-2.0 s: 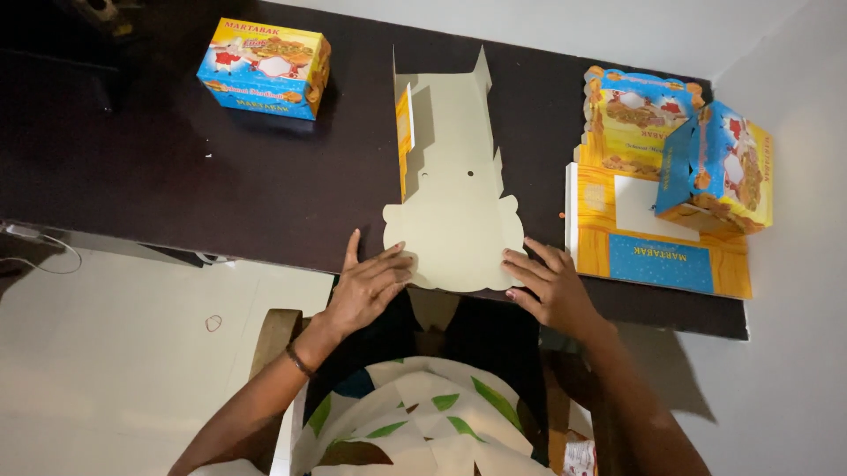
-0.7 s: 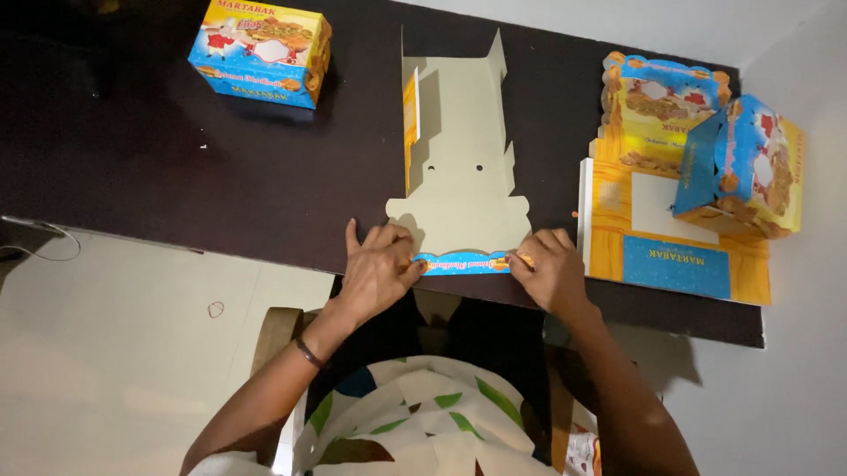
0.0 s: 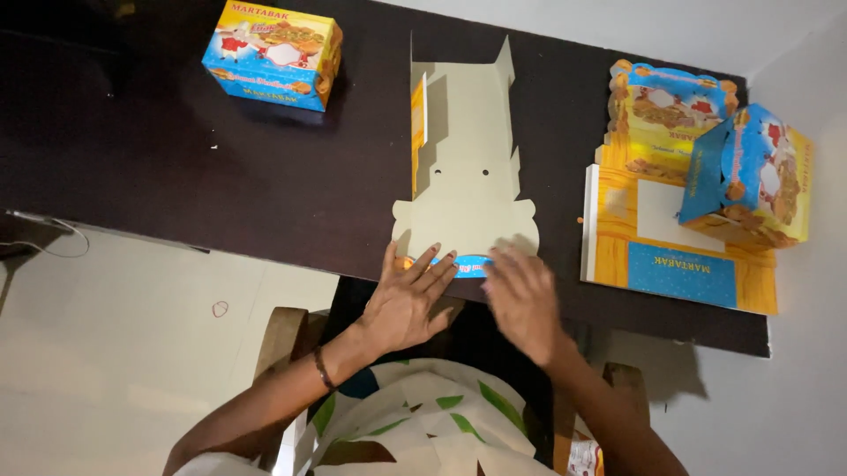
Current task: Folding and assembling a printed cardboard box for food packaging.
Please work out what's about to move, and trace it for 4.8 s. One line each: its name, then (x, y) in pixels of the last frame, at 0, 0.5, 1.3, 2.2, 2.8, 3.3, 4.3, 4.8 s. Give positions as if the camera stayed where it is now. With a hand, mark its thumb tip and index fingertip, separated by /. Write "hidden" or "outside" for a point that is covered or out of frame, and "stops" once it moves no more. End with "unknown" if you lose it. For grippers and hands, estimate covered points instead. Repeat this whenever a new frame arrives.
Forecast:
partly folded cardboard box blank with scalloped lid: (462, 172) (460, 174) (455, 177) (462, 187) (464, 196) (407, 181) (445, 192) (440, 187)
left hand: (451, 307)/(457, 269) (440, 321)/(450, 269) (412, 292)/(410, 260) (380, 207)/(399, 173) (405, 174)/(399, 168) (429, 237)/(416, 239) (328, 240)/(333, 212) (404, 282)/(372, 237)
right hand: (484, 282)/(482, 268) (465, 323)/(478, 266) (493, 298)/(501, 262) (537, 280)/(528, 283) (563, 277)/(546, 258) (567, 272)/(561, 250) (498, 308)/(514, 271) (488, 305)/(504, 265)

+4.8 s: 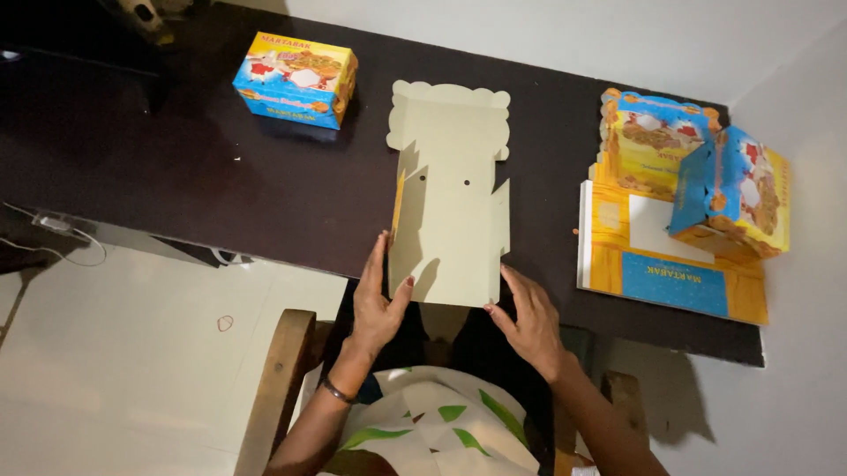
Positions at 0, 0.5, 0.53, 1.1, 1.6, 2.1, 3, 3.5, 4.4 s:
partly folded cardboard box blank with scalloped lid: (445, 189) (444, 186) (444, 186) (448, 169) (448, 166) stops
left hand: (410, 279)/(381, 235) (418, 260)/(399, 224) (419, 259)/(399, 223) (420, 236)/(394, 212) (384, 205)/(385, 184) (402, 206)/(405, 182) (485, 221)/(473, 187) (467, 215)/(476, 197) (466, 217)/(476, 217)
right hand: (489, 305)/(505, 267) (493, 294)/(503, 263) (495, 293)/(504, 263) (501, 285)/(505, 256) (541, 242)/(530, 221) (517, 227)/(496, 202) (464, 282)/(490, 221) (470, 254)/(495, 207) (477, 195)/(488, 193)

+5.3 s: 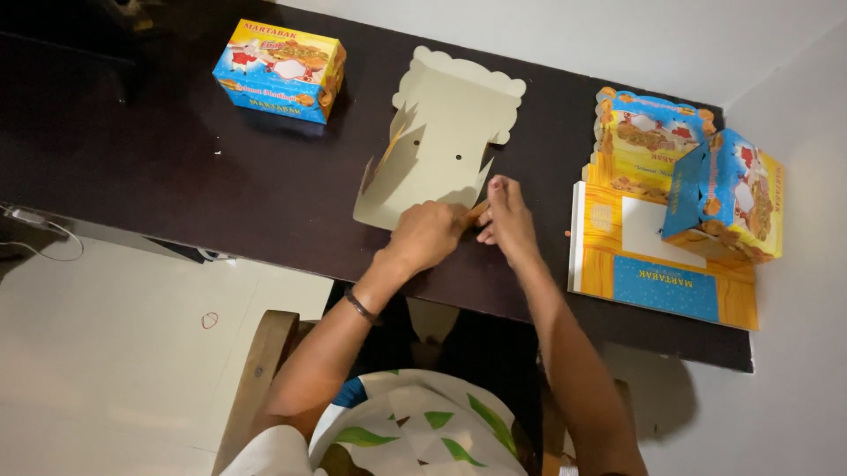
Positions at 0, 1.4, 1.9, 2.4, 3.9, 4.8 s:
partly folded cardboard box blank with scalloped lid: (438, 153) (461, 154) (486, 168) (488, 169) (507, 175) (511, 174)
left hand: (465, 226)/(459, 226) (435, 228)/(442, 222) (458, 224)/(451, 228) (469, 219)/(463, 233) (479, 223)/(479, 234) (469, 215)/(480, 225)
right hand: (496, 178)/(496, 179) (490, 235)/(480, 229) (484, 237)/(477, 236) (480, 240)/(475, 239) (480, 237)/(475, 231) (481, 236)/(469, 226)

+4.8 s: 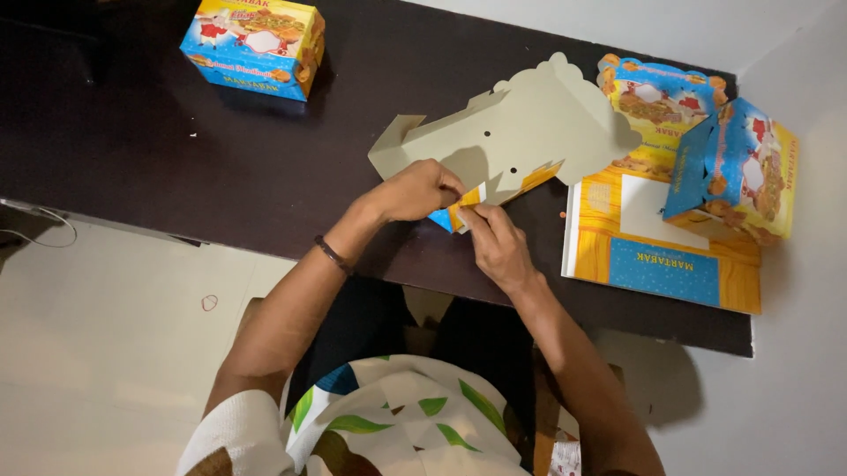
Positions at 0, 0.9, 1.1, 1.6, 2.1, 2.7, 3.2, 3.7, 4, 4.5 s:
partly folded cardboard box blank with scalloped lid: (500, 152) (498, 151) (498, 151) (497, 152) (497, 151) (497, 153) (494, 156) (494, 156) (494, 155) (483, 146)
right hand: (470, 219)/(458, 208) (471, 221)/(461, 210) (471, 220)/(461, 210) (470, 221)/(468, 219) (472, 223)/(466, 216) (477, 223)/(465, 215) (475, 224)/(464, 219) (472, 224)/(469, 224) (476, 224)/(468, 219) (477, 224)/(467, 217)

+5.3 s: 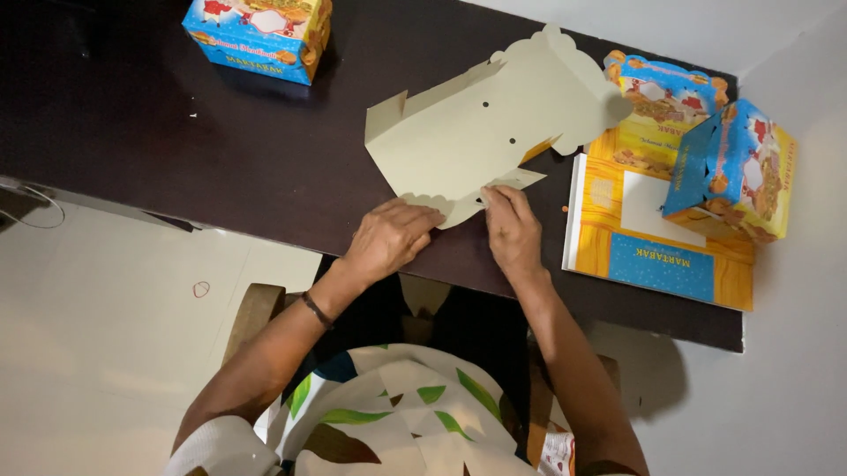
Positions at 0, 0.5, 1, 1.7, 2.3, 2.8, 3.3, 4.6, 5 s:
partly folded cardboard box blank with scalloped lid: (496, 126) (494, 125) (461, 108) (448, 109) (449, 110) (461, 127) (471, 137) stops
left hand: (430, 227)/(442, 221) (439, 228)/(449, 221) (473, 207)/(478, 211) (469, 201)/(470, 198) (419, 215)/(431, 205) (424, 182)/(432, 168) (454, 193)/(462, 193) (457, 200)/(461, 209) (461, 199)/(462, 215)
right hand: (491, 201)/(483, 187) (489, 200)/(477, 192) (492, 189)/(480, 163) (494, 181)/(479, 155) (487, 193)/(475, 187) (472, 208)/(463, 207) (462, 212)/(456, 210) (465, 224)/(456, 213) (464, 223)/(457, 213)

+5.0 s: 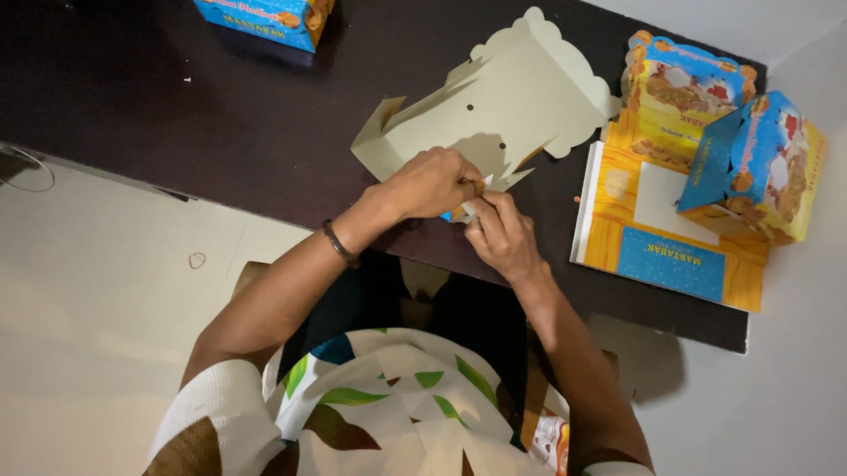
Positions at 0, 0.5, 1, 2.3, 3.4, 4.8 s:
right hand: (475, 212)/(468, 201) (474, 213)/(466, 200) (488, 210)/(483, 194) (480, 225)/(468, 214) (484, 215)/(477, 219) (489, 222)/(483, 215)

